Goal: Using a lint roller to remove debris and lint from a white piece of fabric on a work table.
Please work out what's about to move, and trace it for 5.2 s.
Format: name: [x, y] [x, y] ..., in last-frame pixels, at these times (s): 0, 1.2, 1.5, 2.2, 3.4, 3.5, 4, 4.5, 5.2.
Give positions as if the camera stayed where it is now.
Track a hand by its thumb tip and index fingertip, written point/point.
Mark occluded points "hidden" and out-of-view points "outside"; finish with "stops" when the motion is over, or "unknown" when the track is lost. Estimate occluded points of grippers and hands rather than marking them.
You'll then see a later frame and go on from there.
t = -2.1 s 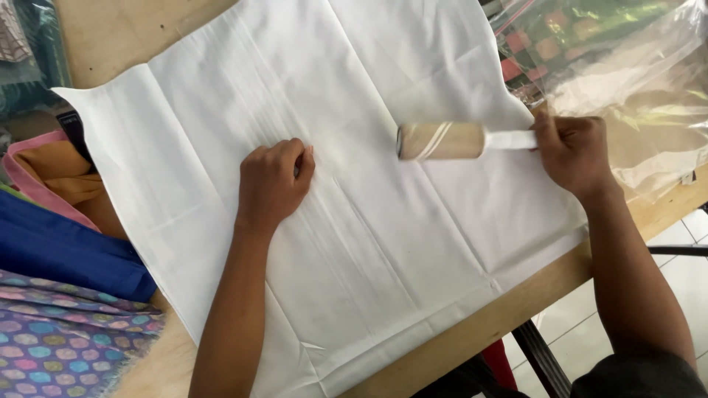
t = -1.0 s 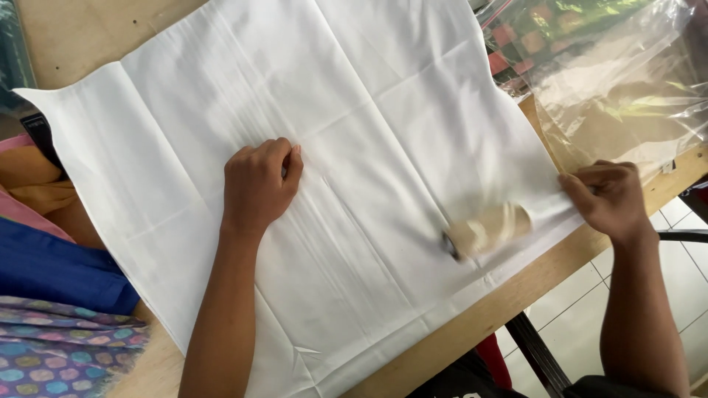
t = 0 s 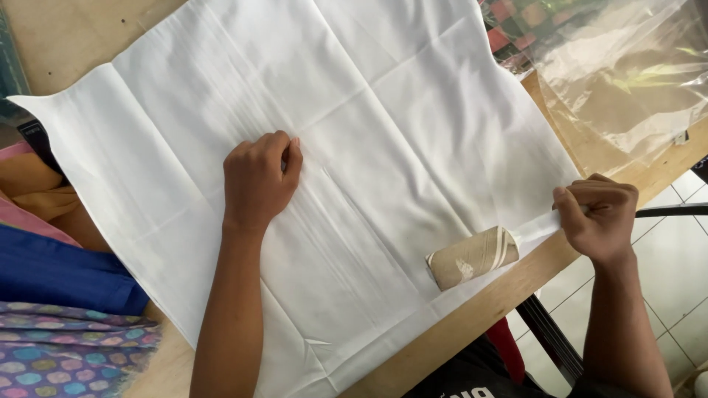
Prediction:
lint roller with white handle: [508, 243] [579, 197] [529, 67] outside [174, 44] [188, 83] [160, 76] [148, 87] [154, 78]
left hand: [290, 140]/[276, 167] [288, 141]/[275, 170] [286, 142]/[273, 169] [280, 143]/[276, 168] [273, 149]/[265, 173] [276, 149]/[268, 173] [274, 150]/[265, 176] [272, 151]/[266, 175] [267, 152]/[261, 176]
right hand: [563, 185]/[574, 225] [652, 178]/[625, 212] [591, 34]/[601, 88] outside outside/[262, 35] [208, 10]/[256, 46] [188, 9]/[235, 43] [177, 21]/[219, 53] [188, 26]/[216, 45]

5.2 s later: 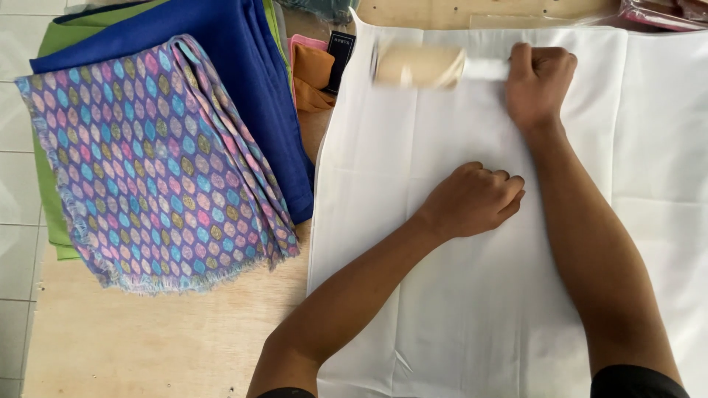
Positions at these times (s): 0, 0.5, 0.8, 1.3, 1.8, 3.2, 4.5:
lint roller with white handle: [458, 67] [447, 93] [449, 53] [448, 55] [476, 42] [626, 125] [413, 379]
left hand: [510, 189]/[490, 203] [509, 189]/[488, 203] [510, 188]/[489, 203] [510, 189]/[488, 201] [509, 188]/[488, 202] [501, 153]/[484, 172] [350, 198]/[336, 210]
right hand: [524, 52]/[540, 82] [512, 58]/[527, 94] [522, 50]/[527, 90] [525, 41]/[535, 85] [541, 46]/[546, 81] [621, 212]/[586, 196] [443, 391]/[454, 368]

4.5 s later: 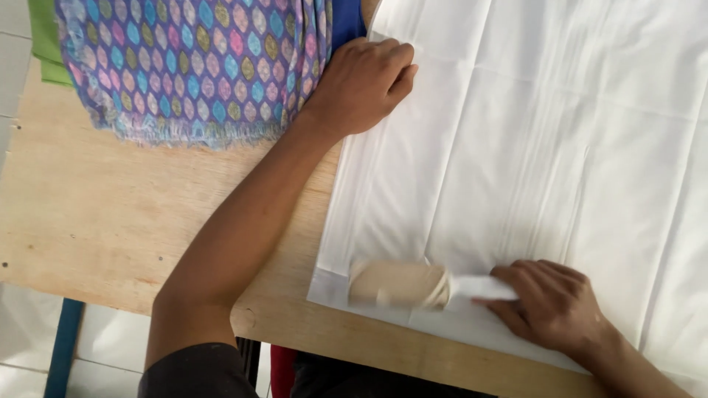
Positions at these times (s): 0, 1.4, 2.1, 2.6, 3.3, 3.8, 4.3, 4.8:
lint roller with white handle: [444, 286] [427, 311] [467, 234] [476, 226] [447, 306] [456, 301] [453, 300] [466, 274]
right hand: [479, 300]/[495, 278] [469, 325]/[487, 303] [500, 272]/[522, 260] [507, 267]/[526, 251] [492, 322]/[503, 298] [500, 317]/[515, 294] [500, 320]/[511, 295] [503, 294]/[526, 278]

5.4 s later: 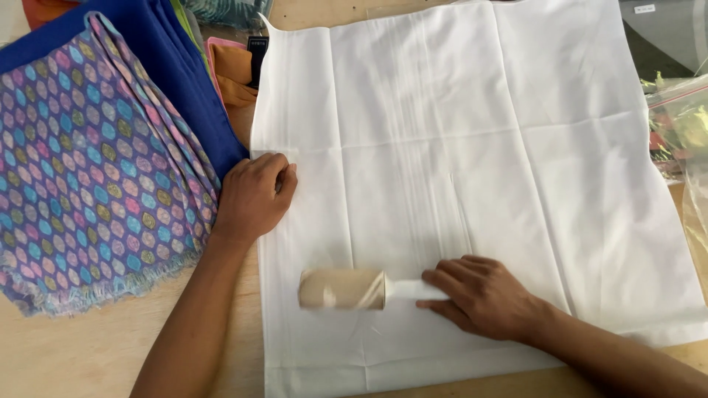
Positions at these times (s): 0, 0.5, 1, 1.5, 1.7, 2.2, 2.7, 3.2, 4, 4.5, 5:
lint roller with white handle: [381, 290] [379, 296] [375, 316] [374, 323] [377, 329] [376, 334] [378, 332] [375, 315] [378, 306] [375, 329] [376, 325]
right hand: [420, 304]/[426, 283] [416, 314]/[423, 292] [412, 325]/[420, 305] [411, 329]/[419, 309] [413, 330]/[415, 304] [415, 336]/[417, 309] [416, 328]/[417, 305] [416, 324]/[420, 300] [416, 322]/[423, 301] [413, 336]/[420, 312] [414, 332]/[420, 311]

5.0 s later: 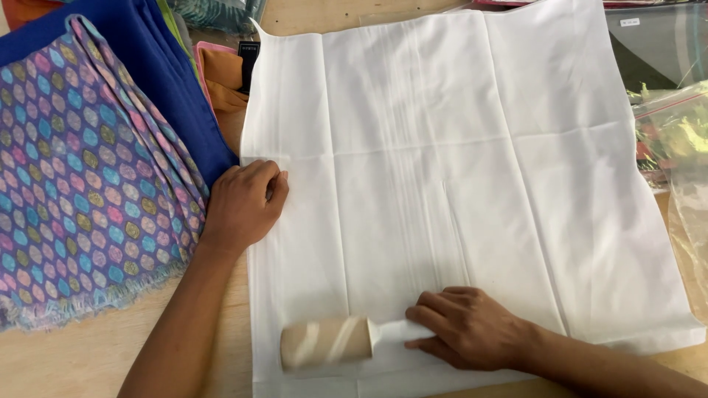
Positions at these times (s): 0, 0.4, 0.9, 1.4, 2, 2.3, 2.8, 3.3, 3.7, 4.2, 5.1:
lint roller with white handle: [368, 336] [374, 303] [372, 308] [372, 312] [367, 335] [370, 313] [374, 301] [375, 299] [374, 309] [376, 301] [370, 326]
right hand: [407, 342]/[412, 321] [413, 318]/[418, 297] [411, 323]/[416, 303] [411, 327]/[416, 306] [408, 347]/[412, 323] [413, 328]/[417, 305] [415, 319]/[421, 300] [414, 318]/[420, 296] [416, 322]/[422, 299] [418, 318]/[423, 297] [414, 337]/[416, 311]

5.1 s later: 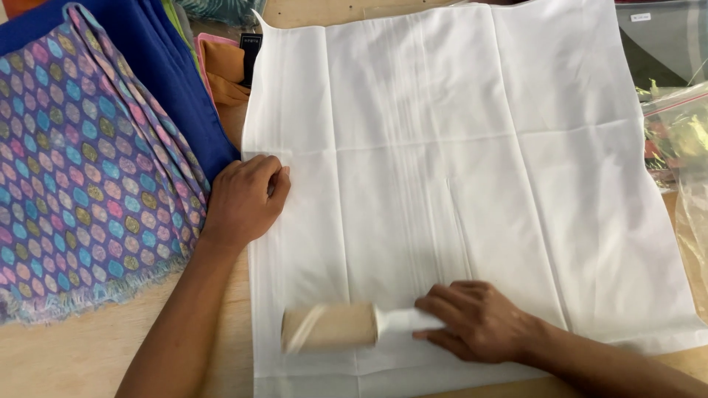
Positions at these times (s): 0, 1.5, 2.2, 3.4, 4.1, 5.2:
lint roller with white handle: [372, 323] [374, 324] [376, 322] [373, 342] [376, 306] [370, 330]
right hand: [416, 334]/[418, 309] [413, 333]/[423, 313] [410, 337]/[429, 319] [414, 351]/[423, 328] [415, 324]/[424, 306] [409, 345]/[417, 323]

